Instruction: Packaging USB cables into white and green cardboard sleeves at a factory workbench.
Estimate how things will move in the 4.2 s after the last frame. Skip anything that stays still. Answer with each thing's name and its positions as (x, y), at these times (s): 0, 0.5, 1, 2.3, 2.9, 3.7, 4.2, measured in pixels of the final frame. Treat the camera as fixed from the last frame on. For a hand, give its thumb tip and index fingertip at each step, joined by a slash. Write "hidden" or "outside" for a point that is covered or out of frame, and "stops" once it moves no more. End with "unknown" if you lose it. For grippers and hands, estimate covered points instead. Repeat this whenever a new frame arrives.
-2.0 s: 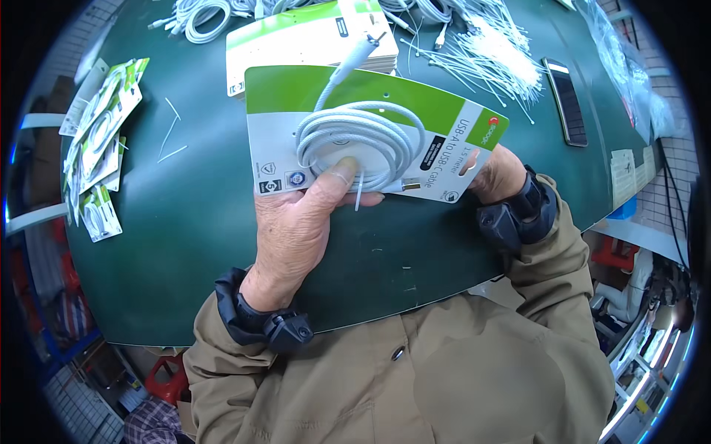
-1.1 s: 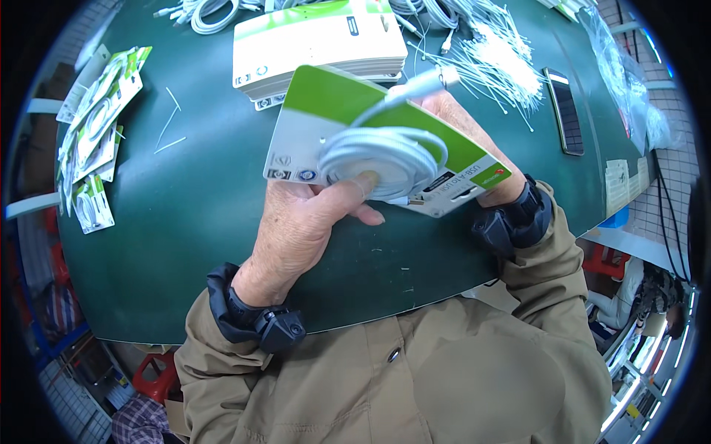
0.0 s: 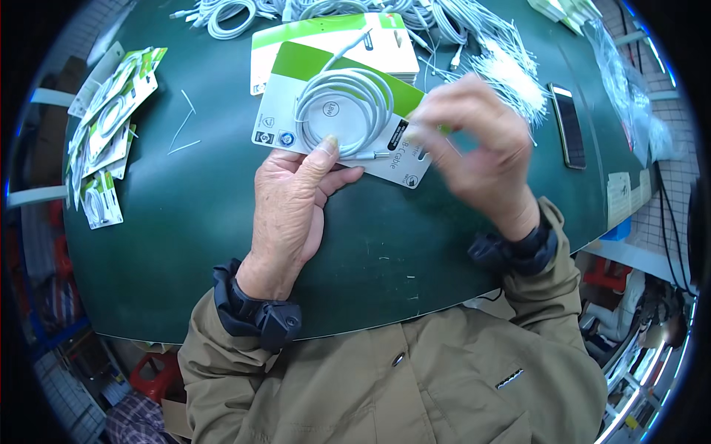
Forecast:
white and green cardboard card: (344, 113) (339, 111) (349, 128) (378, 146) (385, 136) stops
coiled white USB cable: (343, 111) (341, 116) (353, 133) (379, 140) (385, 142) (381, 152) (384, 157)
left hand: (329, 137)/(338, 131) (329, 143)/(333, 138) (344, 157)/(343, 137) (340, 145)/(373, 102) (349, 151)/(362, 135) (346, 152)/(359, 141) (345, 153)/(361, 142)
right hand: (419, 126)/(424, 115) (384, 167)/(384, 155) (393, 139)/(425, 66) (390, 152)/(394, 111) (403, 137)/(424, 121) (402, 148)/(421, 135) (403, 144)/(415, 130)

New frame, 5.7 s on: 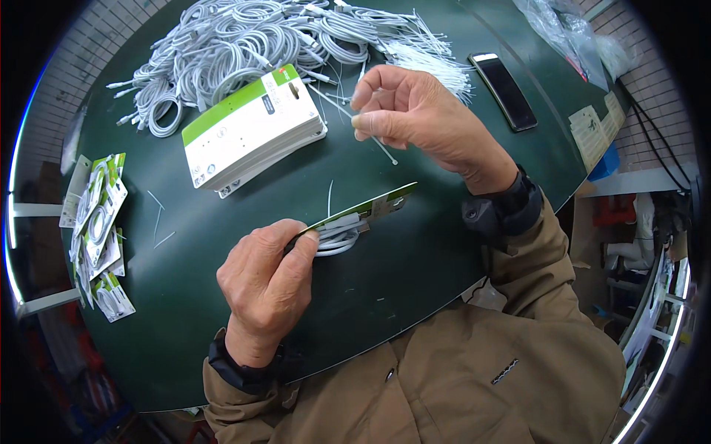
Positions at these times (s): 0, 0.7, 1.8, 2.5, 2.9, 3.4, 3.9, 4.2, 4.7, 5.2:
white and green cardboard card: (347, 218) (359, 229) (359, 220) (361, 220) (364, 217) (358, 220) (363, 230) (331, 239) (322, 243) (317, 245)
coiled white USB cable: (336, 238) (349, 245) (349, 239) (347, 240) (348, 240) (344, 243) (346, 250) (323, 247) (318, 236) (311, 240)
white zip tie: (330, 198) (340, 207) (341, 203) (342, 206) hidden hidden hidden hidden hidden hidden
white zip tie: (369, 133) (347, 147) (323, 167) (319, 173) (330, 213) (333, 232) (310, 212) (296, 201) (280, 181) (275, 179)
left hand: (306, 241)/(311, 235) (320, 247)/(325, 242) (319, 240)/(323, 235) (315, 237)/(321, 236) (314, 242)/(320, 236) (317, 246)/(320, 241) (317, 252)/(320, 243) (300, 242)/(301, 226) (292, 226)/(294, 213) (289, 224)/(294, 210)
right hand: (357, 124)/(359, 119) (337, 142)/(325, 138) (316, 158)/(321, 159) (314, 171)/(318, 170) (314, 197)/(323, 201) (320, 207)/(310, 209) (324, 205)/(308, 192) (331, 184)/(310, 151) (322, 211)/(304, 203) (322, 206)/(304, 212)

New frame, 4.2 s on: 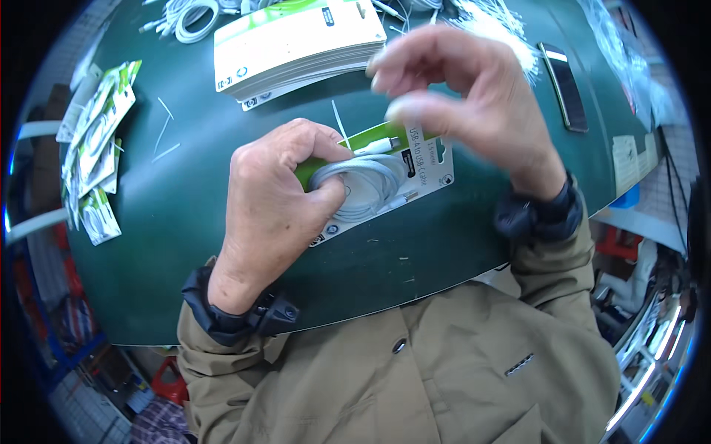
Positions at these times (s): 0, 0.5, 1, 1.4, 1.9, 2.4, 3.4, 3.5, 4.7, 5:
white and green cardboard card: (372, 178) (358, 181) (353, 181) (363, 176) (377, 191) (379, 195) (382, 198) stops
coiled white USB cable: (360, 184) (355, 171) (347, 174) (357, 174) (368, 187) (373, 190) (377, 193) stops
white zip tie: (341, 125) (325, 100) (321, 96) (330, 102) (345, 118) (357, 133) (357, 132) (356, 132) (364, 148) (387, 186)
left hand: (334, 173)/(340, 154) (327, 154)/(332, 140) (325, 150)/(334, 136) (327, 153)/(337, 139) (341, 168)/(344, 158) (348, 169)/(350, 159) (356, 172)/(358, 164) (357, 172)/(359, 164) (358, 173)/(366, 155) (354, 177)/(368, 162)
right hand: (392, 113)/(376, 72) (366, 145)/(352, 128) (367, 139)/(350, 138) (359, 130)/(349, 112) (356, 135)/(358, 125) (346, 128)/(361, 120) (347, 108)/(366, 101) (347, 108)/(366, 100) (371, 135)/(355, 122) (387, 187)/(360, 175)

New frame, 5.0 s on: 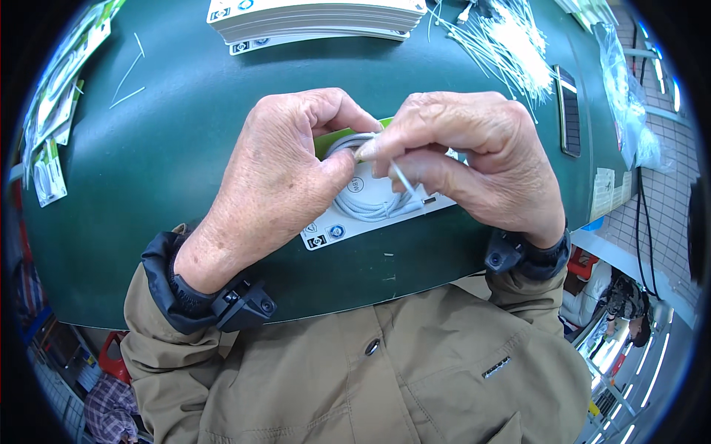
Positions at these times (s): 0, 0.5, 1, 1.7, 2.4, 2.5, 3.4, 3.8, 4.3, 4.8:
white and green cardboard card: (378, 183) (371, 173) (366, 166) (368, 164) (367, 166) (368, 161) (400, 158) (389, 188) (420, 199) (418, 191)
coiled white USB cable: (369, 178) (360, 168) (359, 163) (359, 163) (357, 166) (360, 158) (367, 167) (362, 194) (383, 205) (391, 199)
white zip tie: hidden hidden hidden hidden hidden hidden (395, 205) (395, 184) (395, 156) (383, 148)
white zip tie: (398, 173) (378, 145) (375, 134) (376, 134) (365, 133) (362, 125) (355, 133) (362, 162) (367, 135) (361, 141)
left hand: (346, 154)/(364, 139) (338, 144)/(359, 127) (336, 135)/(355, 119) (332, 134)/(356, 119) (337, 137)/(360, 122) (332, 129)/(356, 112) (332, 144)/(363, 116) (326, 168)/(382, 136) (360, 219)/(396, 182) (356, 184)/(377, 174)
right hand: (395, 174)/(368, 154) (397, 172)/(375, 157) (389, 161)/(396, 169) (385, 162)/(405, 169) (391, 144)/(387, 144) (423, 111)/(431, 98) (437, 120)/(381, 105) (398, 110)/(408, 102) (398, 120)/(399, 116) (397, 126)/(399, 124)

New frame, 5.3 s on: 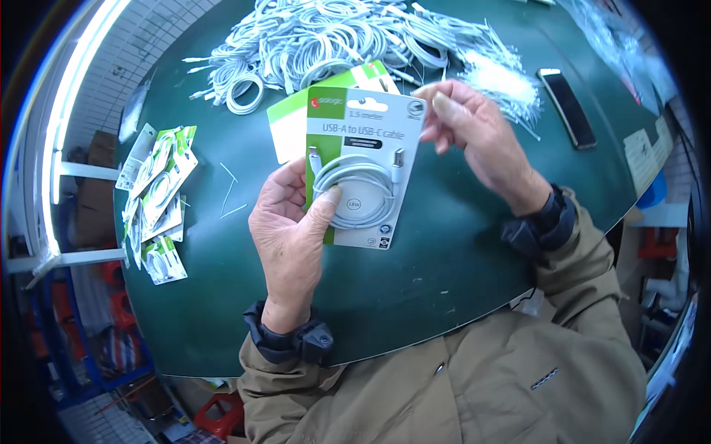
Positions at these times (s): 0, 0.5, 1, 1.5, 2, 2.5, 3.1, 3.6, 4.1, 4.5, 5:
white and green cardboard card: (361, 166) (377, 166) (362, 159) (365, 150) (370, 137) (375, 137) (378, 140) (381, 142) (392, 142) (394, 139) (393, 192)
coiled white USB cable: (354, 192) (370, 189) (366, 181) (372, 173) (381, 161) (382, 158) (381, 162) (384, 161) (395, 160) (397, 157) (394, 203)
left hand: (337, 190)/(318, 158) (350, 186)/(318, 147) (360, 185)/(326, 148) (354, 166)/(347, 146) (361, 153)/(361, 139) (362, 148)/(358, 131) (365, 146)/(361, 130) (370, 146)/(366, 133) (382, 139)/(379, 127) (376, 156)/(364, 126) (387, 184)/(371, 157)
right hand: (429, 114)/(414, 107) (389, 200)/(373, 157) (390, 175)/(385, 106) (390, 170)/(381, 125) (393, 155)/(396, 122) (399, 146)/(409, 120) (397, 144)/(410, 128) (393, 142)/(395, 121) (401, 134)/(404, 124) (406, 136)/(406, 103) (421, 161)/(393, 156)

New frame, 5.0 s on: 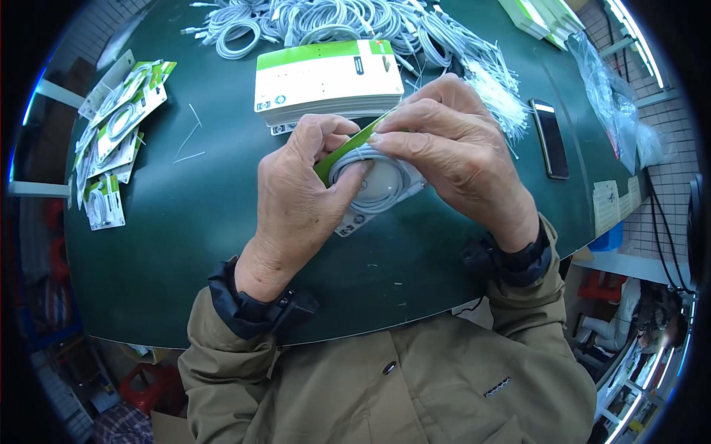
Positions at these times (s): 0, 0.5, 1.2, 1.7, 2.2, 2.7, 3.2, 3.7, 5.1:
white and green cardboard card: (372, 169) (372, 179) (379, 173) (368, 164) (362, 105) (381, 122) (379, 122) (393, 131) (399, 129)
coiled white USB cable: (370, 180) (371, 192) (375, 196) (361, 181) (351, 132) (377, 149) (376, 143) (398, 146) (395, 147)
white zip tie: hidden hidden hidden hidden hidden hidden (411, 143) (427, 141) hidden
left hand: (365, 161)/(357, 128) (361, 178)/(356, 174) (357, 185)/(355, 178) (350, 170)/(347, 160) (338, 118)/(318, 87) (365, 125)/(360, 110) (361, 121)/(362, 108) (358, 166)/(368, 134) (398, 191)/(399, 188)
right hand: (408, 144)/(387, 129) (403, 167)/(394, 155) (398, 169)/(407, 165) (396, 154)/(391, 140) (460, 102)/(474, 71) (402, 127)/(383, 117) (412, 114)/(384, 112) (434, 95)/(399, 100) (427, 104)/(405, 107)

